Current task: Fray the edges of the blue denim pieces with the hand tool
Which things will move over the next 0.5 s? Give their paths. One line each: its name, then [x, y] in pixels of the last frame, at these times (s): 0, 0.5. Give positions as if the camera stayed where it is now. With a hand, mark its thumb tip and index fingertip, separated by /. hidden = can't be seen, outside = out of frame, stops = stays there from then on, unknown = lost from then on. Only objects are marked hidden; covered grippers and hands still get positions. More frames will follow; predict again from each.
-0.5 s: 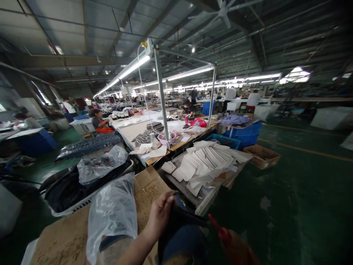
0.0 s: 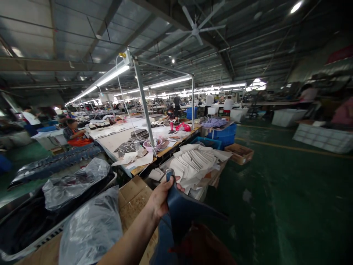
glue bottle with red nozzle: [207, 231] [198, 224]
stack of blue denim pieces: [179, 210] [181, 231]
left hand: [174, 175]/[177, 177] [175, 237]/[176, 215]

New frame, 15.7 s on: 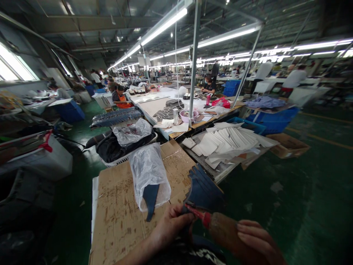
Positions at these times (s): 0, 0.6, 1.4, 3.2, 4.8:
glue bottle with red nozzle: [225, 231] [231, 234] [238, 239] [236, 236] hidden
stack of blue denim pieces: [186, 227] [188, 231] [186, 230] [185, 216] [213, 189]
left hand: [196, 216]/[197, 223] [197, 222]/[198, 231] [193, 217]/[192, 225] [184, 212]/[191, 204] [197, 160]/[198, 161]
right hand: [242, 250]/[241, 239] [242, 250]/[244, 239] [250, 256]/[252, 244] [246, 242]/[242, 229] unknown

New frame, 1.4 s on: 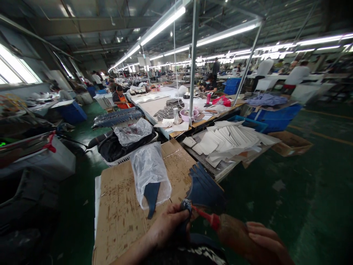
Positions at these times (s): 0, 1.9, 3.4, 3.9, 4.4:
glue bottle with red nozzle: [234, 233] [233, 230] hidden hidden [220, 211]
stack of blue denim pieces: [184, 225] [182, 212] [210, 185] [201, 186] [199, 221]
left hand: [190, 212]/[190, 220] [182, 208]/[189, 200] [194, 157]/[195, 158] [199, 162]/[195, 165] [192, 199]/[195, 203]
right hand: [246, 249]/[248, 237] [243, 236]/[239, 224] unknown

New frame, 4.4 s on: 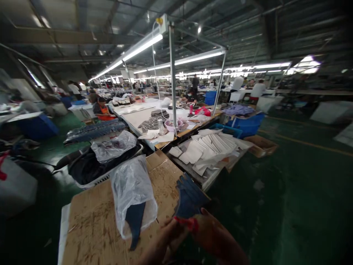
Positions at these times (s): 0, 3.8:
glue bottle with red nozzle: [205, 231] [239, 257]
stack of blue denim pieces: [185, 247] [177, 223]
left hand: [177, 220]/[181, 223] [178, 223]/[187, 217]
right hand: [214, 225]/[201, 212] [253, 262]/[245, 245]

